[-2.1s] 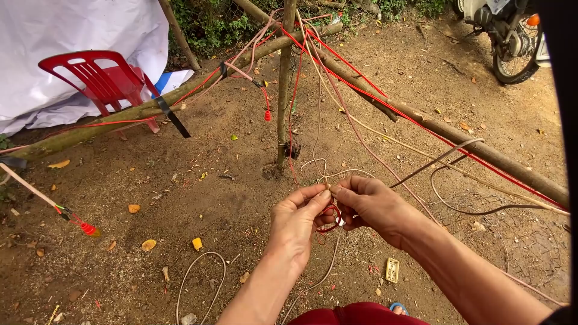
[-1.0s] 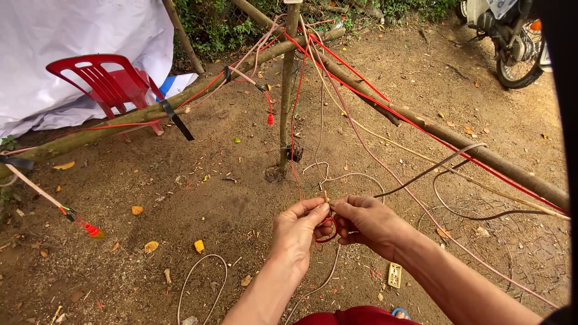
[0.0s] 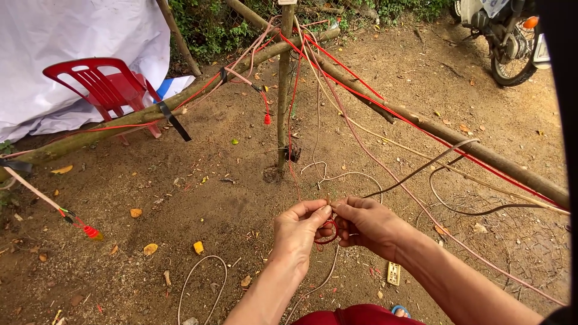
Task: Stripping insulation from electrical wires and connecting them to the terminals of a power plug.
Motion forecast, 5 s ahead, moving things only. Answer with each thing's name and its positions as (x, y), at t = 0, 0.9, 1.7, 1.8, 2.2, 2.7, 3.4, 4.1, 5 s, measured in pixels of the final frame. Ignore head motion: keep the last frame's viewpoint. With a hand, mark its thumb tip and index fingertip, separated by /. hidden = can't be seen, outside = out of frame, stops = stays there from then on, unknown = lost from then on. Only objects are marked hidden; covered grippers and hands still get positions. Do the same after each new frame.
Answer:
coiled red wire with cream wire ends: (327, 227) (326, 227) (328, 226) (329, 225) (324, 223) (310, 232) (322, 240) (330, 230) (299, 234)
left hand: (330, 214)/(327, 203) (328, 212)/(324, 206) (326, 211)/(323, 204) (325, 210)/(323, 202) (322, 211)/(319, 203) (303, 218)/(298, 215) (310, 223)/(304, 222) (321, 217)/(311, 211) (288, 222)/(281, 218)
right hand: (335, 206)/(333, 213) (332, 206)/(331, 211) (330, 204)/(331, 212) (331, 202)/(331, 212) (325, 203)/(327, 214) (305, 218)/(307, 221) (320, 226)/(316, 228) (326, 212)/(321, 219) (303, 227)/(301, 231)

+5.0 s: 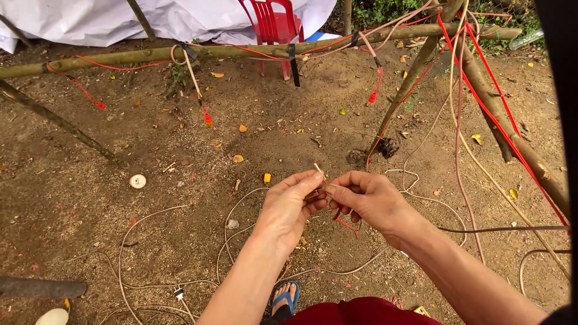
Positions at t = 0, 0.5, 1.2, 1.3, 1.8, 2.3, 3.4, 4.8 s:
coiled red wire with cream wire ends: (325, 193) (313, 172) (315, 170) (315, 170) (314, 172) (307, 173) (300, 183) (306, 188)
left hand: (321, 177)/(320, 174) (306, 150)/(306, 152) (305, 143)/(303, 149) (307, 144)/(305, 149) (311, 152)/(309, 151) (305, 151)/(304, 150) (297, 160)/(298, 152) (293, 170)/(282, 153)
right hand: (331, 190)/(330, 194) (318, 164)/(316, 169) (317, 154)/(315, 157) (315, 153)/(314, 155) (322, 155)/(318, 152) (314, 154)/(309, 156) (297, 177)/(293, 172) (293, 166)/(296, 169)

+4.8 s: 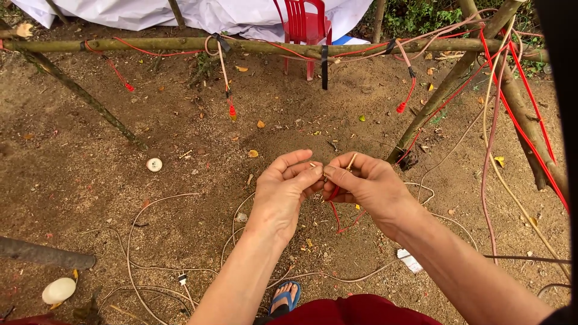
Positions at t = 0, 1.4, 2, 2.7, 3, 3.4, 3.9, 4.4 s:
coiled red wire with cream wire ends: (332, 191) (325, 207) (324, 206) (320, 212) stops
left hand: (321, 172)/(311, 154) (329, 188)/(328, 188) (326, 189)/(324, 187) (324, 191)/(320, 191) (328, 190)/(323, 186) (327, 194)/(324, 189) stops
right hand: (323, 168)/(324, 171) (329, 185)/(329, 185) (328, 186)/(329, 187) (327, 192)/(327, 193) (332, 191)/(327, 194) (331, 193)/(328, 198) stops

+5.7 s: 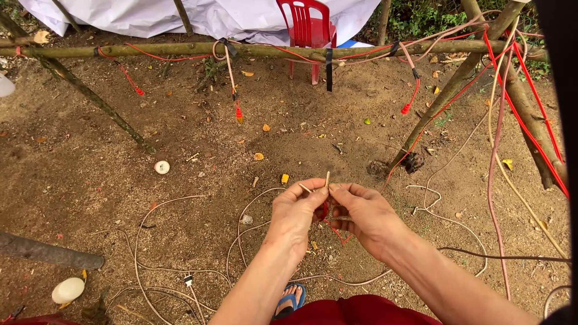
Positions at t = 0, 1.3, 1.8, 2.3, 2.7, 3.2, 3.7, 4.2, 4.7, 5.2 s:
coiled red wire with cream wire ends: (323, 208) (315, 194) (315, 194) (308, 197) (305, 200) (309, 199) (311, 199) (313, 202) (314, 201) (321, 200)
left hand: (326, 193)/(326, 181) (318, 178)/(316, 175) (315, 178)/(314, 175) (307, 180)/(308, 176) (305, 183)/(305, 180) (299, 185)/(300, 181) (305, 186)/(302, 182) (303, 187)/(300, 179) (310, 189)/(308, 189) (323, 184)/(320, 181)
right hand: (331, 186)/(327, 194) (319, 169)/(319, 173) (319, 173)/(320, 177) (315, 178)/(316, 183) (310, 183)/(309, 186) (314, 183)/(313, 186) (314, 183)/(309, 187) (317, 185)/(312, 190) (316, 182)/(313, 185) (327, 189)/(327, 191)

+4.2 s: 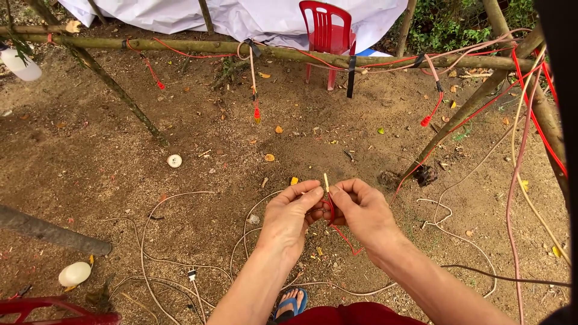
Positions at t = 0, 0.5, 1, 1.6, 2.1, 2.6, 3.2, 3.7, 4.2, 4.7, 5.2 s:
coiled red wire with cream wire ends: (331, 207) (332, 205) (339, 206) (343, 201) (341, 203) (337, 210) (323, 212) (316, 209) (320, 202) (326, 196) (331, 203)
left hand: (323, 191)/(319, 183) (329, 193)/(326, 194) (342, 190)/(338, 187) (346, 186)/(344, 180) (343, 183)/(339, 177) (336, 191)/(335, 184) (323, 192)/(322, 188) (314, 193)/(314, 185) (319, 186)/(318, 178) (327, 178)/(327, 170) (337, 189)/(337, 179)
right hand: (336, 190)/(331, 195) (335, 187)/(332, 190) (345, 195)/(345, 196) (352, 189)/(348, 193) (348, 188)/(343, 190) (343, 194)/(339, 199) (328, 197)/(324, 200) (350, 176)/(341, 171) (564, 89)/(517, 98) (332, 184)/(333, 187) (340, 183)/(341, 204)

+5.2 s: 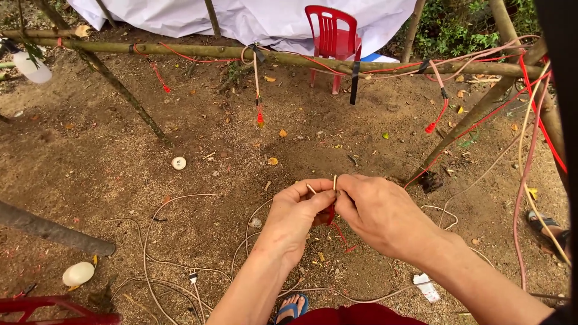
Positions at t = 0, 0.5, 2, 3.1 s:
coiled red wire with cream wire ends: (329, 210) (332, 214) (320, 195) (289, 243)
left hand: (335, 196)/(335, 185) (341, 200)/(341, 189) (318, 173)/(316, 163) (285, 227)/(282, 226)
right hand: (338, 190)/(339, 211) (346, 201)/(345, 214) (321, 190)/(312, 196) (296, 256)/(295, 272)

